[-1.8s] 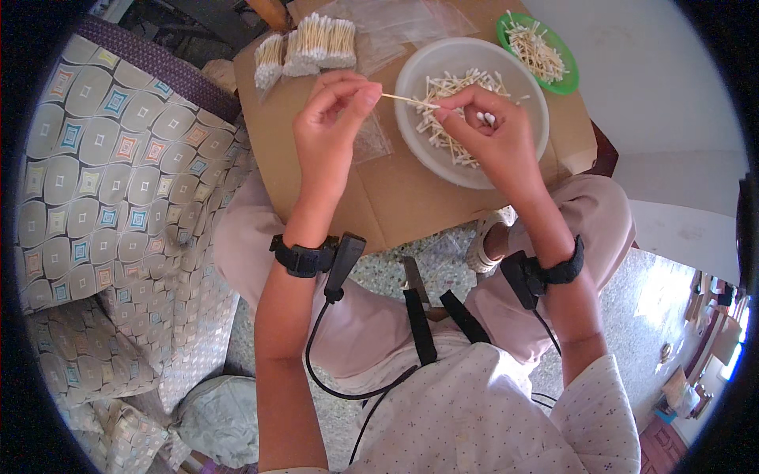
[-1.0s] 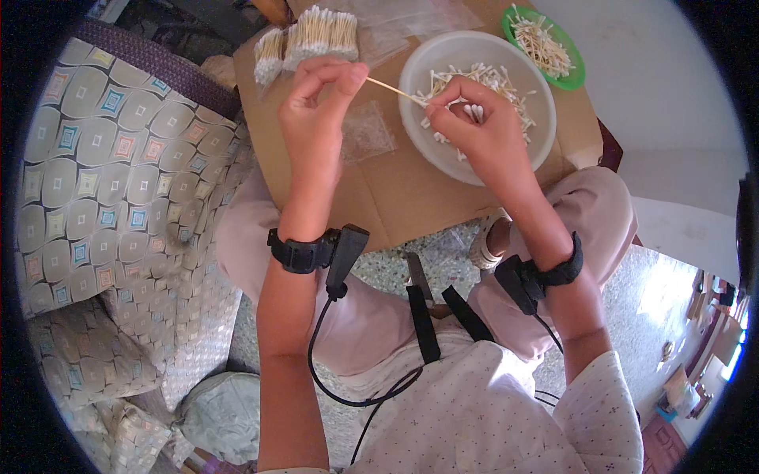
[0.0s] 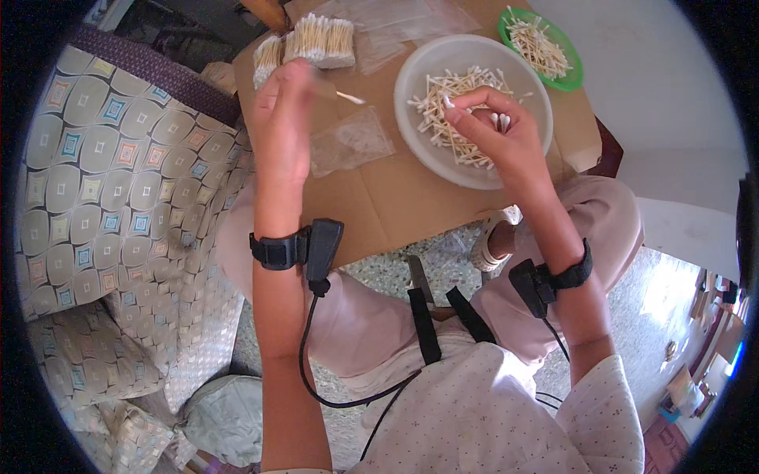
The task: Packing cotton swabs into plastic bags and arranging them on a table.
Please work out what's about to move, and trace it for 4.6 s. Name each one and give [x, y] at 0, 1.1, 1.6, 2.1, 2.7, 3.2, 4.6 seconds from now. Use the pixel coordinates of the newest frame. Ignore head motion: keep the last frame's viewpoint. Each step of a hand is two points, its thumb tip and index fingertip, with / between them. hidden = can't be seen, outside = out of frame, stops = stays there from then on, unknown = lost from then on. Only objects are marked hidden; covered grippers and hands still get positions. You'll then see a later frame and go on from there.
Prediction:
white plastic bowl of swabs: [473, 111] [432, 129] [426, 132] stops
single wooden cotton swab: [338, 92] hidden [360, 110] [365, 112] [382, 84] [392, 98] hidden
small bunch of cotton swabs: [499, 121] [544, 118] [525, 86] [525, 78] [522, 124] [456, 108] hidden
left hand: [286, 70]/[302, 65] [320, 80]/[333, 81] [322, 86]/[330, 92] [330, 95]/[336, 91] [349, 85]/[354, 75] [358, 102]/[351, 95] [417, 145]/[421, 133]
right hand: [448, 117]/[447, 114] [516, 111]/[519, 108] [501, 76]/[507, 77] [498, 65]/[500, 62] [530, 62]/[504, 68] [427, 92]/[404, 92] [530, 87]/[532, 70]

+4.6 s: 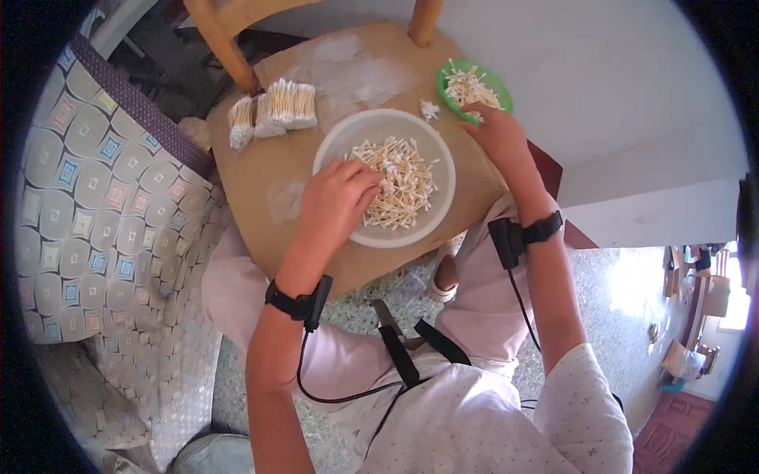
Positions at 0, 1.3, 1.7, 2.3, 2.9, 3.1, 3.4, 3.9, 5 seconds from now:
small bunch of cotton swabs: hidden [361, 180] [326, 185] [291, 192] [284, 198] stops
small cotton swab tip: hidden [439, 134] [439, 134] [441, 130] [444, 124] [415, 153] [384, 175] [377, 169] [378, 173]
left hand: [374, 192]/[377, 181] [368, 182]/[359, 155] [351, 163]/[351, 152] [289, 203]/[285, 183] [320, 167]/[318, 143] [369, 183]/[369, 159] [376, 188]/[378, 172] [365, 178]/[367, 167] [373, 180]/[367, 173]
right hand: [469, 128]/[470, 112] [370, 174]/[351, 144] [453, 133]/[447, 123] [448, 144]/[447, 125] [441, 134]/[442, 129] [418, 156]/[416, 147] [391, 179]/[384, 175] [388, 181]/[383, 174] [379, 180]/[380, 177]

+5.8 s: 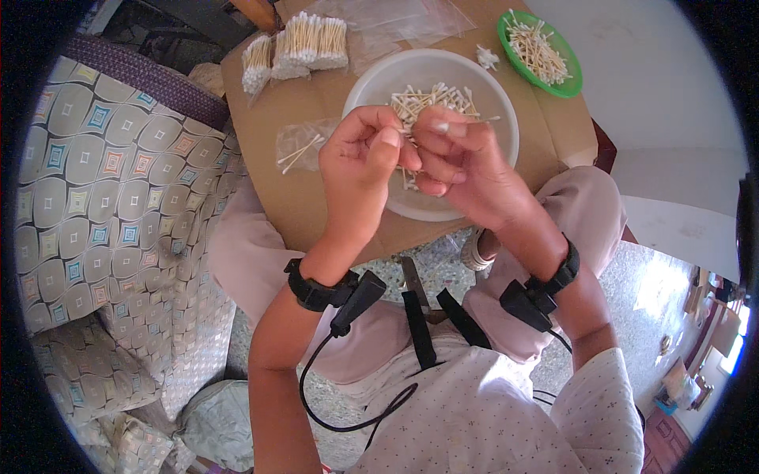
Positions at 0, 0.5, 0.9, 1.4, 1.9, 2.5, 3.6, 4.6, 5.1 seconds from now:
small cotton swab tip: [441, 127] [423, 123] [420, 117] [420, 126] [419, 133] [436, 135] [405, 123] [410, 112] [413, 126]
left hand: [405, 136]/[405, 132] [414, 133]/[412, 124] [412, 124]/[409, 110] [412, 132]/[406, 122] [409, 135]/[408, 130] [392, 137]/[391, 137] [400, 130]/[392, 123] [401, 120]/[396, 110] [407, 130]/[400, 122]
right hand: [437, 130]/[409, 132] [435, 114]/[425, 113] [424, 128]/[423, 120] [422, 133]/[423, 125] [423, 126]/[408, 135] [434, 124]/[412, 134] [408, 131]/[401, 126] [420, 114]/[407, 111] [422, 122]/[403, 130]

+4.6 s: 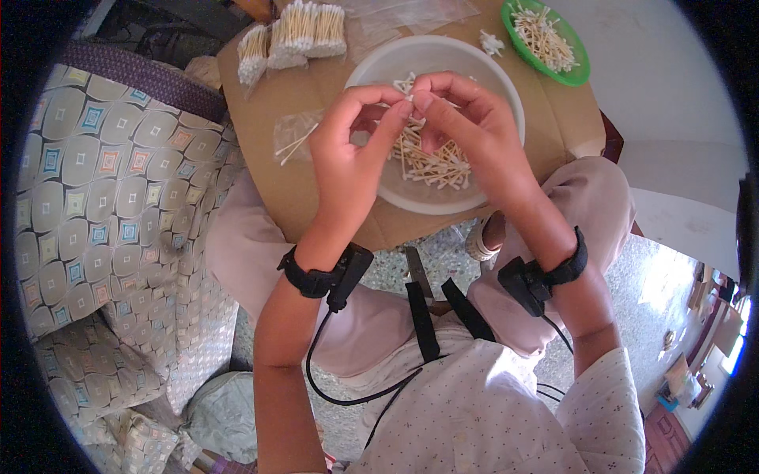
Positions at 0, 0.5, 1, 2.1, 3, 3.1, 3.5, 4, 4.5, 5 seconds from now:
small cotton swab tip: [410, 100] [413, 114] [421, 114] [404, 104] hidden hidden hidden hidden hidden hidden
wad of white cotton: [491, 44] [491, 44] [491, 44] [491, 44] hidden hidden hidden [486, 47] [477, 20] [385, 103]
left hand: [401, 107]/[395, 98] [407, 118]/[400, 110] [409, 114]/[405, 118] [395, 111]/[394, 96] [415, 156]/[417, 147] [403, 160]/[404, 150] [400, 162]/[400, 153] [405, 150]/[404, 140] [414, 142]/[415, 131] [375, 119]/[374, 107]
right hand: [421, 101]/[407, 99] [422, 109]/[403, 118] [436, 105]/[410, 115] [419, 107]/[399, 100] [448, 54]/[434, 43] [439, 59]/[426, 48] [452, 40]/[453, 38] [492, 62]/[483, 39] [482, 32]/[473, 19] [387, 101]/[368, 91]

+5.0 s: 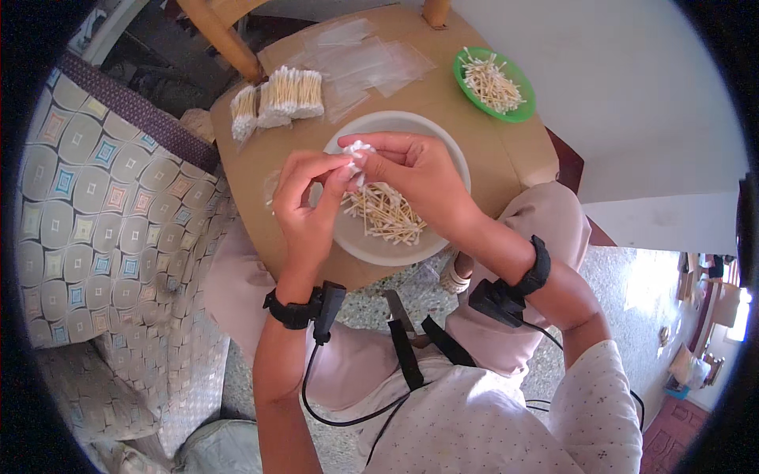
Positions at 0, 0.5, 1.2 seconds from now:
wad of white cotton: [357, 158] [345, 151] [330, 130]
left hand: [349, 172]/[348, 162] [340, 161]/[335, 138] [311, 140]/[312, 133]
right hand: [358, 157]/[343, 148] [352, 164]/[336, 141] [360, 131]/[356, 130]

